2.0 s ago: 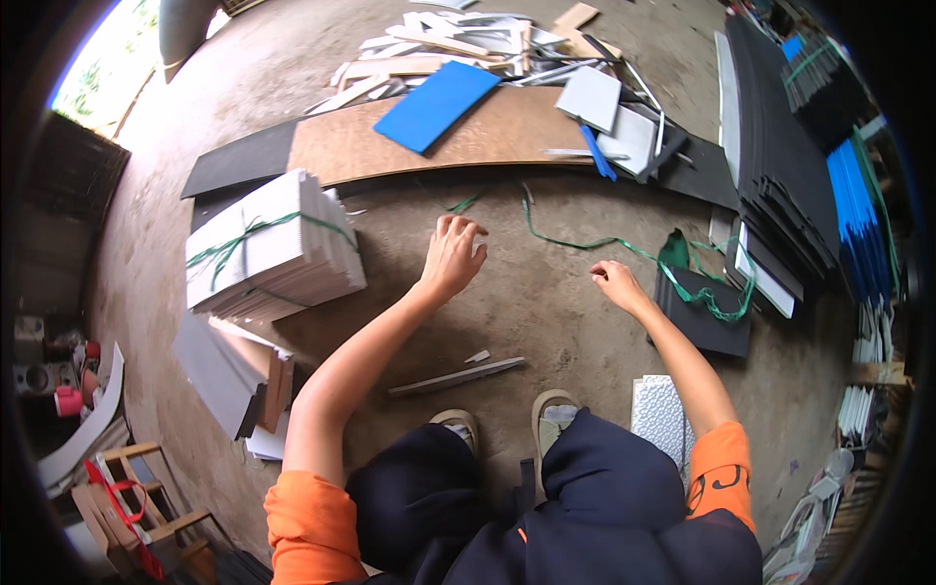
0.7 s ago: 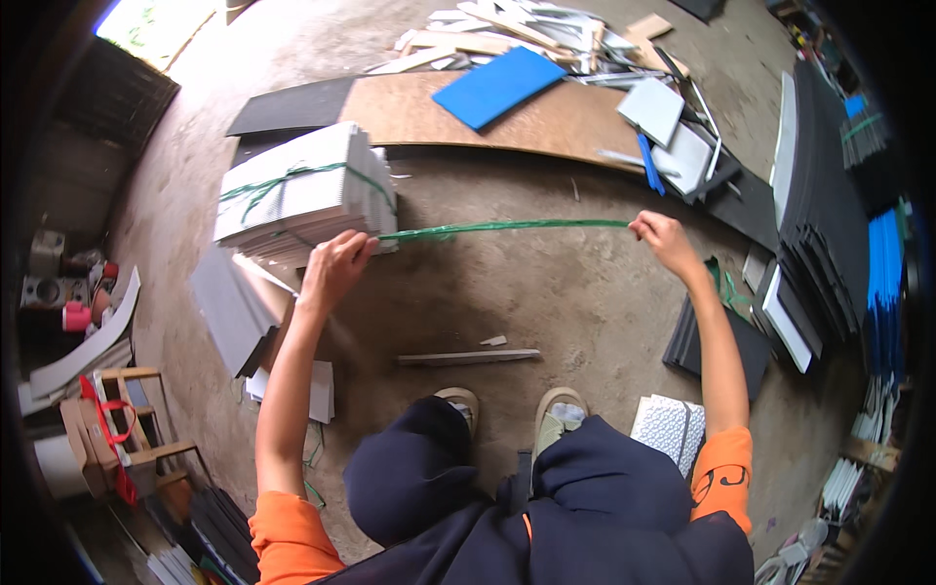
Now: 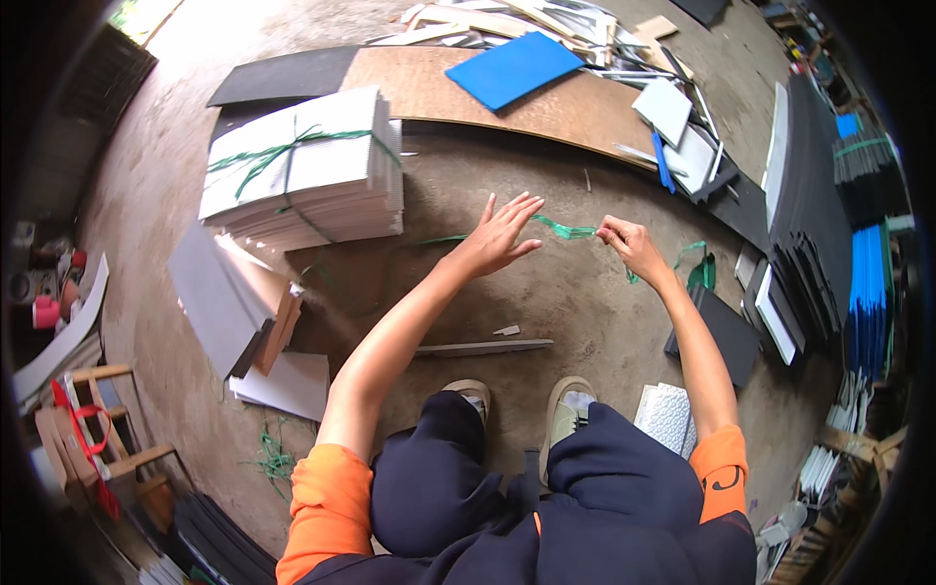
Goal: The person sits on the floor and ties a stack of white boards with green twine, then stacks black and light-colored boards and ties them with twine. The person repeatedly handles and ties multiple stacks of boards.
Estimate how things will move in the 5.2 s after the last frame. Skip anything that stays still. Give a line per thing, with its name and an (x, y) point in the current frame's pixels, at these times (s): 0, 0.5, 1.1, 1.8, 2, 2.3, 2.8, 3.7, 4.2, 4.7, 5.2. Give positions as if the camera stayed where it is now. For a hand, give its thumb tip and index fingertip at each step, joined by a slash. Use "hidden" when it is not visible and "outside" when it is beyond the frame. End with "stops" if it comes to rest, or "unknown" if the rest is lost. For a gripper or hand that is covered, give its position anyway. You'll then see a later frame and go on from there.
green twine: (563, 230) (560, 249) (460, 241) stops
stack of black boards: (722, 336) (722, 336) (716, 335) (703, 333) (708, 334) (719, 314) (635, 180) (586, 248) (590, 238) (562, 269) (572, 270)
left hand: (537, 246)/(540, 203) (511, 249)/(504, 241) (627, 284)/(621, 269) (683, 319)/(650, 293) (695, 316)/(663, 301) (690, 288)/(658, 277) (582, 234)/(551, 218) (533, 253)/(501, 214) (553, 280)/(551, 230) (532, 270)/(510, 241) (544, 283)/(521, 238)
right hand: (601, 231)/(608, 233) (615, 265)/(622, 244) (742, 329)/(751, 321) (729, 355)/(726, 363) (732, 357)/(727, 363) (752, 344)/(747, 341) (662, 200)/(669, 186) (595, 269)/(638, 216) (594, 286)/(618, 233) (578, 266)/(596, 257) (575, 277)/(611, 256)

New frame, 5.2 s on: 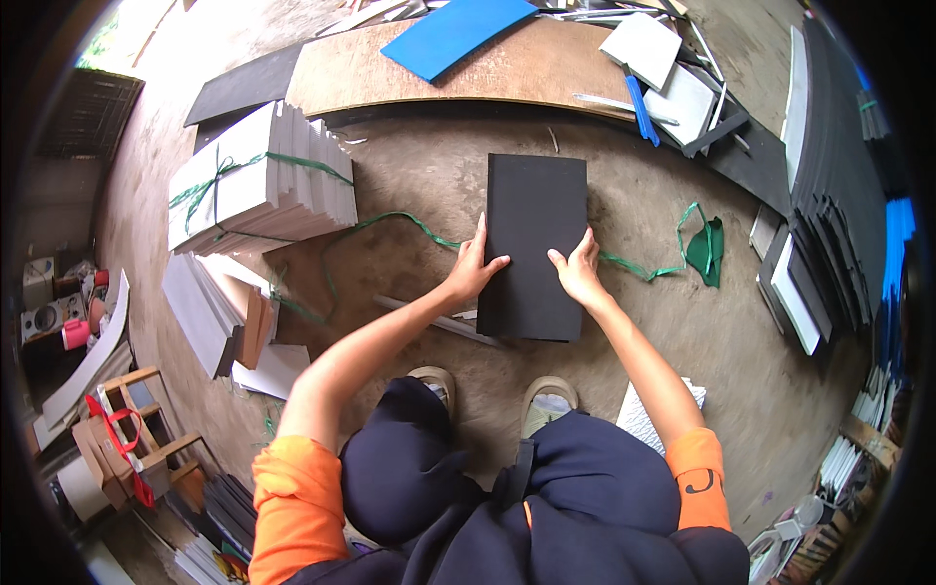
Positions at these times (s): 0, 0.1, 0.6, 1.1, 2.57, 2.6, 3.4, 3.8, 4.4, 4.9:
stack of black boards: (534, 246) (526, 246) (523, 241) (458, 280) stops
stack of gray boards: (199, 313) (199, 313) (199, 313) (199, 313) (239, 404) (247, 404) (264, 386) stops
stack of peach boards: (249, 310) (249, 310) (249, 310) (249, 310) (249, 310) (249, 310) (226, 295) (227, 291) (199, 314) (188, 302)
left hand: (506, 261)/(479, 213) (503, 257)/(480, 208) (506, 248)/(478, 201) (342, 318)/(342, 293) (261, 417)/(253, 417) (267, 416)/(260, 415) (227, 334)/(241, 337) (228, 318)/(249, 311) (199, 342)/(222, 324) (220, 388)/(206, 316)
right hand: (546, 251)/(590, 224) (542, 248)/(586, 225) (544, 240)/(587, 217) (437, 226)/(429, 191) (261, 403)/(248, 365) (269, 400)/(257, 363) (242, 272)/(250, 236) (243, 277)/(255, 243) (199, 309)/(219, 269) (195, 319)/(210, 220)

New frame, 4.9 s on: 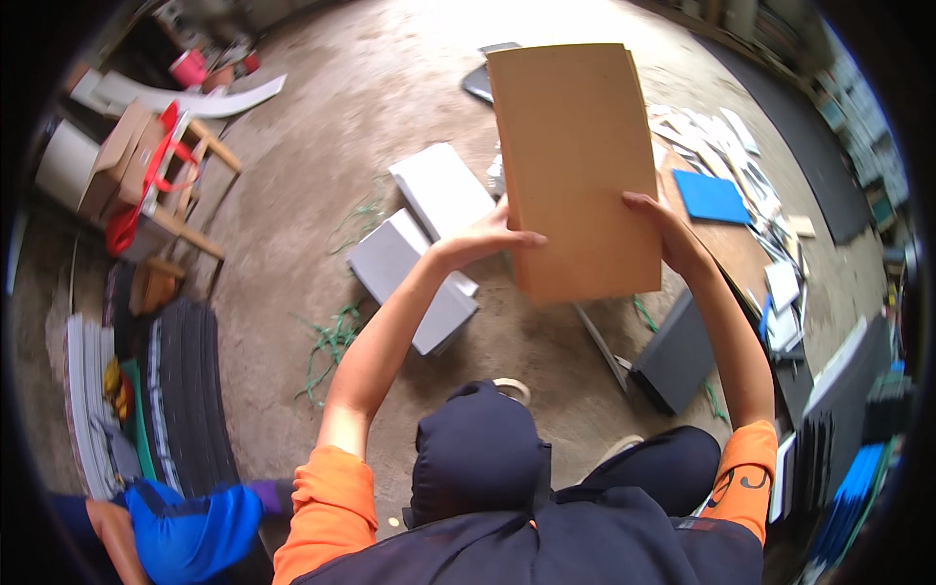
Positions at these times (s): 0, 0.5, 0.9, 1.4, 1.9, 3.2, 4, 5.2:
stack of black boards: (676, 355) (676, 355) (676, 355) (676, 355) hidden (716, 335) (710, 321) (694, 339)
stack of peach boards: (576, 173) (755, 319) (730, 339) (736, 345) (697, 335) (739, 359) (736, 349) (716, 363)
left hand: (546, 243)/(538, 190) (732, 326)/(728, 298) (665, 300)/(646, 268) (696, 301)/(671, 284) (694, 323)/(688, 300) (715, 348)/(689, 326) (705, 339)/(693, 290) (701, 342)/(677, 306)
right hand: (629, 198)/(631, 163) (757, 344)/(794, 324) (718, 365)/(767, 329) (739, 361)/(766, 347) (709, 357)/(702, 358) (737, 361)/(754, 362) (717, 354)/(742, 354) (714, 363)/(727, 367)

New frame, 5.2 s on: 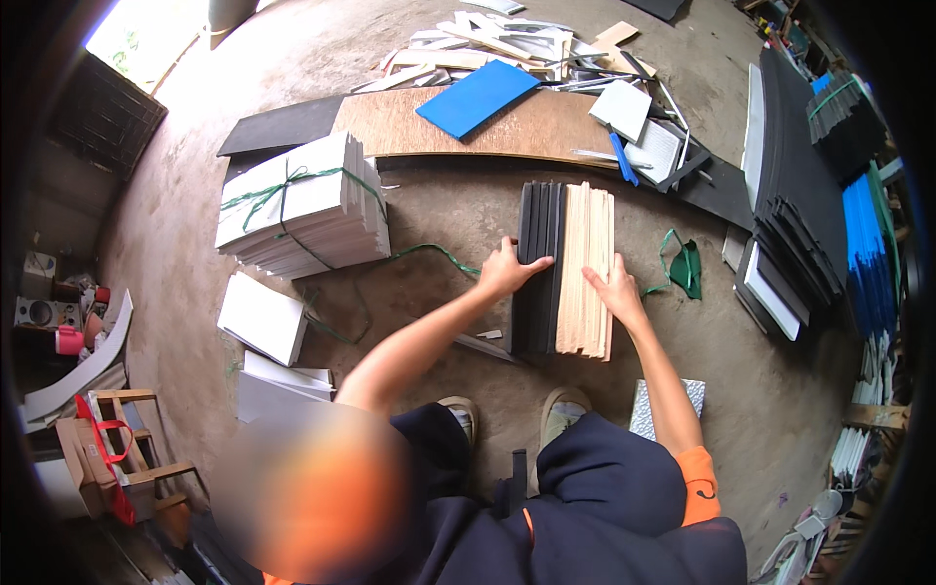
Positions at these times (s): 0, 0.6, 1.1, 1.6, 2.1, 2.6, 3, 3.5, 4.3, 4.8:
green twine: (443, 253) (443, 253) (443, 253) (457, 262) (468, 258) (437, 251) (477, 272) (488, 258) (543, 253) (549, 257)
stack of black boards: (540, 268) (520, 262) hidden hidden hidden (494, 276) (494, 276) (494, 276) hidden hidden
stack of peach boards: (586, 271) (580, 267) (544, 266) stops
left hand: (553, 262)/(510, 241) (526, 252)/(508, 253) (490, 224)/(477, 207) (569, 273)/(566, 221) (565, 268)/(562, 221) (510, 229)/(520, 207) (465, 280)/(469, 263) (483, 237)/(480, 248) (537, 237)/(536, 242) (556, 232)/(548, 240)
right hand: (586, 270)/(612, 255) (579, 252)/(589, 238) (569, 268)/(562, 254) (605, 295)/(606, 280) (620, 273)/(626, 280) (540, 255)/(563, 254) (540, 257)/(567, 254) (558, 244)/(561, 249) (545, 253)/(539, 254) (594, 241)/(583, 242)

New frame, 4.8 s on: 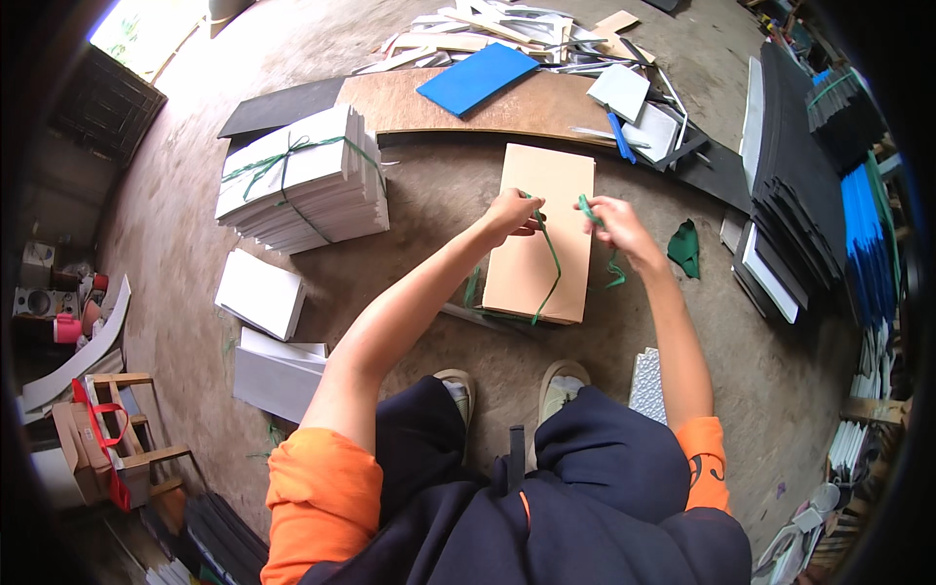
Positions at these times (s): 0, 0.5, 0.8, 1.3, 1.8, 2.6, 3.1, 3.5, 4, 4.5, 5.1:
green twine: (544, 224) (593, 225) (595, 226) (589, 215) (559, 183) (558, 196) (555, 207) (542, 217) (548, 228) (549, 231) (552, 214)
left hand: (550, 200)/(542, 209) (585, 237)/(585, 206) (587, 241)/(589, 213) (585, 210)/(582, 220) (547, 153)/(553, 168) (544, 185)/(537, 187) (540, 196)/(535, 206) (510, 209)/(505, 217) (542, 300)/(539, 298) (529, 329)/(521, 313) (469, 269)/(478, 271)
right hand: (588, 207)/(577, 208) (665, 218)/(659, 232) (701, 219)/(695, 237) (650, 186)/(626, 188) (552, 203)/(550, 171) (669, 164)/(680, 187) (583, 245)/(584, 221) (591, 219)/(591, 219) (555, 163)/(558, 161) (554, 155)/(560, 154) (600, 170)/(610, 171)

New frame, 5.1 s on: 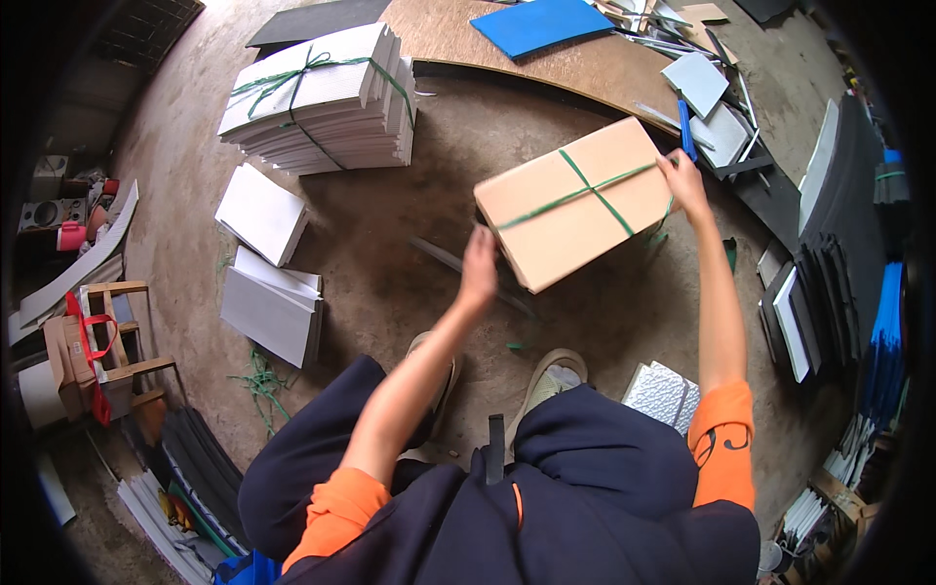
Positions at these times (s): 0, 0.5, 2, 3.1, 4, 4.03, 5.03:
green twine: (591, 189) (584, 188) (594, 194) (583, 212) (575, 206) stops
stack of black boards: hidden hidden (566, 228) (561, 205) (553, 204) stops
stack of peach boards: (576, 203) (577, 200) (573, 168) hidden hidden hidden hidden
left hand: (486, 230)/(496, 233) (447, 175)/(434, 200) (453, 189)/(460, 214) (471, 156)/(463, 168) (542, 192)/(537, 197) (543, 193)/(538, 196) (560, 199)/(540, 181)
right hand: (655, 156)/(665, 160) (697, 207)/(698, 217) (676, 215)/(664, 215) (652, 221)/(657, 242) (589, 208)/(584, 213) (589, 209)/(585, 213) (587, 212)/(587, 206)

